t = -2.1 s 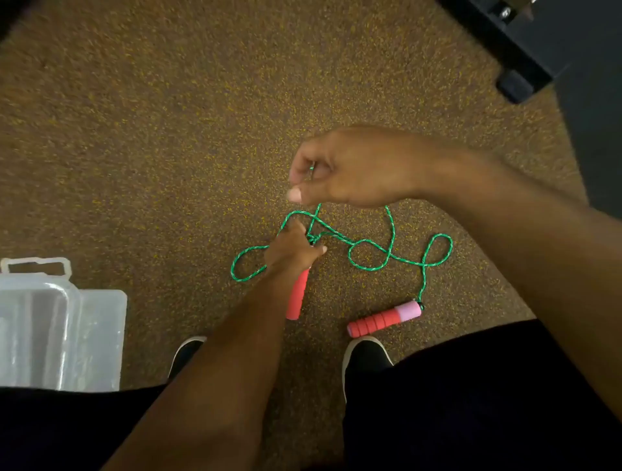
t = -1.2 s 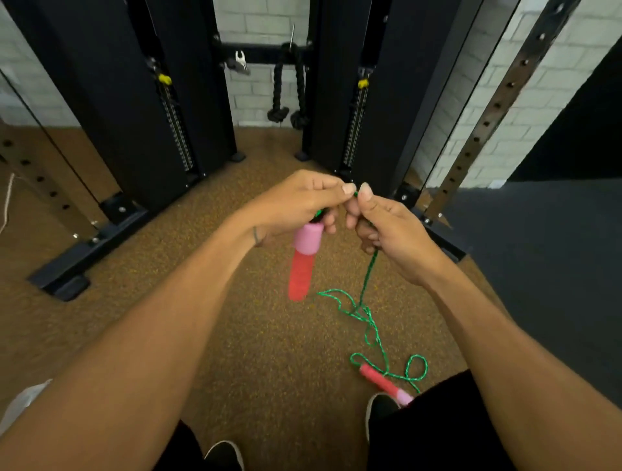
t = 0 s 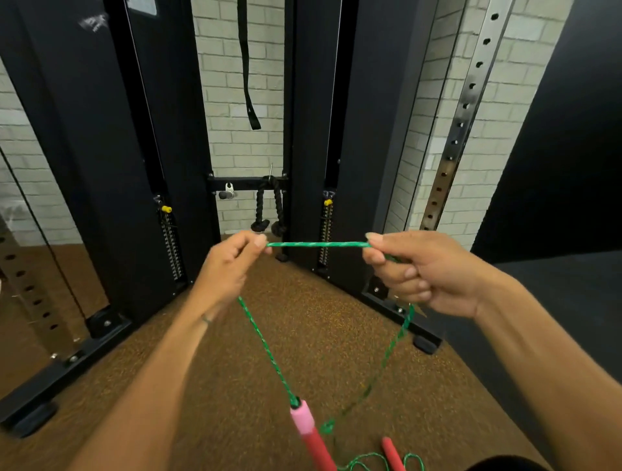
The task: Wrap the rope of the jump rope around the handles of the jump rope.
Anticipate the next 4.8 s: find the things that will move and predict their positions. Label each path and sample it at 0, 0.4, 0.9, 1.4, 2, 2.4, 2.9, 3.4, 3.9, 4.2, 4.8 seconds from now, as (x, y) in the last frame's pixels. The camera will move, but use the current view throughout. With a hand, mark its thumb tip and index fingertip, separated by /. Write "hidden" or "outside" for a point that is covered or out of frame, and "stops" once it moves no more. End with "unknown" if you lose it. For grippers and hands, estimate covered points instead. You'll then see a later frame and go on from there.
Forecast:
green jump rope with red and pink handles: (321, 246) (320, 286) (312, 252) (324, 351) (331, 359) (324, 260) (318, 376) (344, 363) (344, 353) (337, 369) (339, 386)
left hand: (266, 236)/(274, 254) (298, 249)/(319, 265) (279, 230)/(279, 255) (311, 223)/(336, 235) (297, 238)/(319, 245) (281, 247)/(280, 269) (342, 258)/(338, 274) (292, 279)/(279, 275) (336, 343)/(361, 382) (331, 403)/(322, 424) (329, 297)/(333, 331)
right hand: (367, 235)/(378, 263) (337, 207)/(345, 245) (343, 249)/(359, 290) (329, 228)/(340, 263) (342, 232)/(352, 268) (365, 248)/(371, 276) (352, 226)/(361, 260) (376, 158)/(377, 181) (417, 151)/(410, 163) (447, 165)/(440, 174) (342, 273)/(357, 307)

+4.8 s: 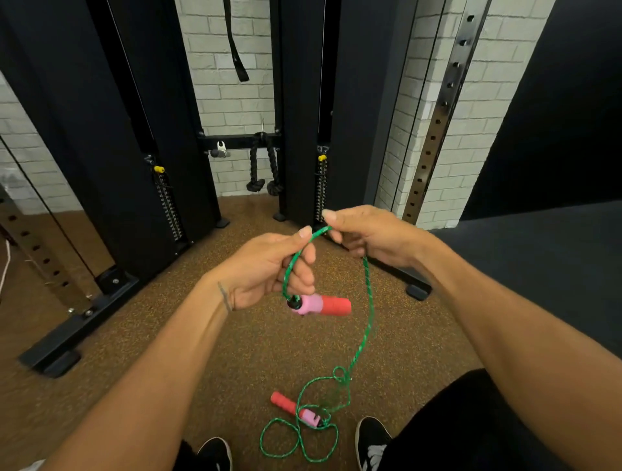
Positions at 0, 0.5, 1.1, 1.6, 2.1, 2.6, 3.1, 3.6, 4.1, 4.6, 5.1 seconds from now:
green jump rope with red and pink handles: (321, 307) (292, 295) (305, 282) (300, 300) (299, 295) (289, 291) (284, 280) (280, 285) (283, 288) (287, 290) (288, 284)
left hand: (311, 230)/(314, 260) (307, 236)/(333, 228) (319, 247)/(331, 218) (319, 270)/(339, 268) (313, 250)/(336, 249) (303, 245)/(324, 241) (286, 237)/(297, 227) (283, 244)/(291, 238) (299, 264)/(314, 264) (304, 249)/(323, 246) (295, 244)/(303, 229)
right hand: (323, 209)/(337, 240) (341, 214)/(344, 243) (322, 283)/(317, 297) (312, 255)/(318, 268) (326, 229)/(326, 242) (313, 238)/(306, 248) (293, 265)/(299, 280) (293, 282)/(296, 292) (297, 256)/(298, 267) (318, 233)/(313, 247) (294, 273)/(301, 288)

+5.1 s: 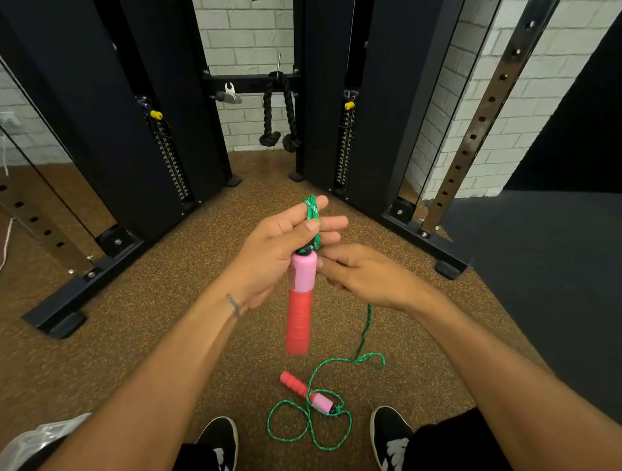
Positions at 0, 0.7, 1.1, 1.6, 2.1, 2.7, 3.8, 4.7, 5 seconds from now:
green jump rope with red and pink handles: (304, 277) (295, 284) (302, 289) (302, 284) (296, 277) (293, 276) (311, 296) (300, 282) (309, 297)
left hand: (315, 222)/(327, 200) (316, 232)/(329, 226) (331, 239)/(353, 243) (329, 232)/(350, 222) (314, 229)/(324, 211) (308, 228)/(322, 214) (343, 267)/(362, 240) (323, 237)/(341, 224) (336, 250)/(358, 248)
right hand: (312, 261)/(322, 282) (311, 262)/(320, 275) (333, 228)/(343, 228) (331, 252)/(321, 258) (317, 258)/(313, 275) (314, 269)/(323, 282) (344, 226)/(340, 237) (335, 253)/(339, 265) (356, 208)/(350, 222)

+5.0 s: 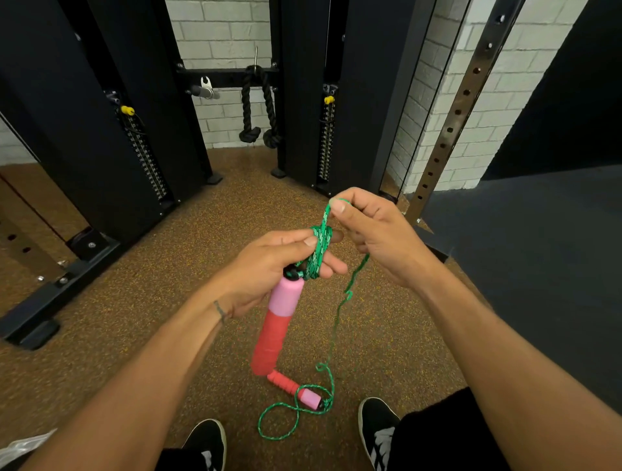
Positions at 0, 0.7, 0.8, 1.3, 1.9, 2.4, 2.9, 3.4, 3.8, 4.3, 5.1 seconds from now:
green jump rope with red and pink handles: (290, 293) (286, 281) (285, 279) (278, 272) (280, 291) (285, 291) (281, 269) (266, 273) (268, 291) (277, 287) (271, 292)
left hand: (315, 244)/(337, 242) (311, 231)/(330, 219) (306, 227)/(326, 215) (301, 231)/(310, 204) (319, 236)/(338, 242) (309, 235)/(339, 229) (301, 222)/(310, 195) (296, 246)/(308, 220) (315, 263)/(326, 256) (307, 237)/(331, 224) (313, 254)/(339, 254)
right hand: (334, 201)/(329, 215) (315, 243)/(304, 252) (309, 251)/(298, 254) (298, 261)/(292, 274) (326, 216)/(325, 221) (318, 222)/(304, 232) (299, 235)/(296, 261) (298, 251)/(298, 262) (313, 224)/(318, 236) (321, 207)/(312, 238) (342, 184)/(338, 214)

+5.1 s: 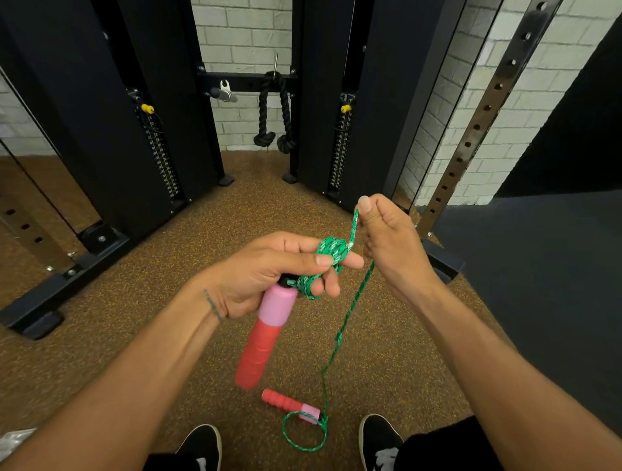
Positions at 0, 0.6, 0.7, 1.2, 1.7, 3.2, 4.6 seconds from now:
green jump rope with red and pink handles: (284, 299) (301, 281) (296, 274) (292, 271) (290, 291) (282, 254) (286, 279)
left hand: (330, 263)/(356, 264) (315, 223)/(343, 204) (305, 212)/(328, 195) (295, 209)/(312, 203) (322, 247)/(339, 252) (291, 229)/(295, 235) (305, 211)/(325, 210)
right hand: (362, 193)/(357, 223) (318, 238)/(309, 255) (308, 248)/(296, 257) (302, 271)/(313, 290) (327, 240)/(330, 242) (300, 289)/(283, 287) (304, 271)/(299, 287)

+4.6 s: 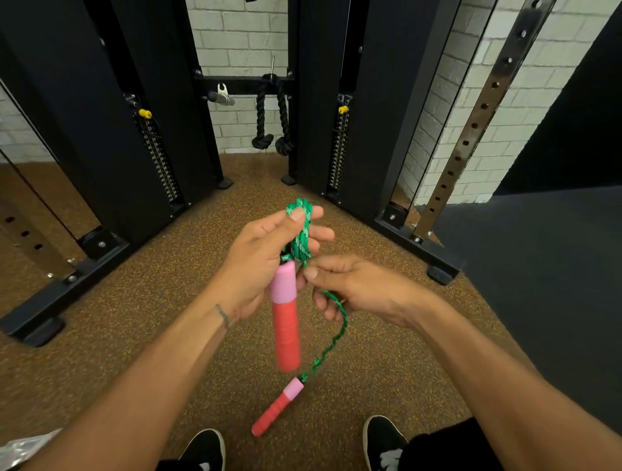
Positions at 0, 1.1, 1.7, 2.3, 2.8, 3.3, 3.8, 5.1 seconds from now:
green jump rope with red and pink handles: (287, 282) (314, 287) (309, 277) (293, 266) (311, 281) (316, 286) (309, 272) (305, 271)
left hand: (304, 214)/(324, 212) (330, 243)/(359, 256) (321, 231)/(351, 242) (303, 214)/(325, 215) (321, 244)/(343, 254) (335, 236)/(359, 254) (321, 226)/(348, 231) (319, 238)/(318, 254)
right hand: (304, 274)/(299, 290) (339, 222)/(336, 242) (328, 250)/(312, 263) (304, 273)/(307, 295) (336, 233)/(332, 246) (345, 222)/(338, 238) (332, 240)/(313, 243) (323, 265)/(327, 272)

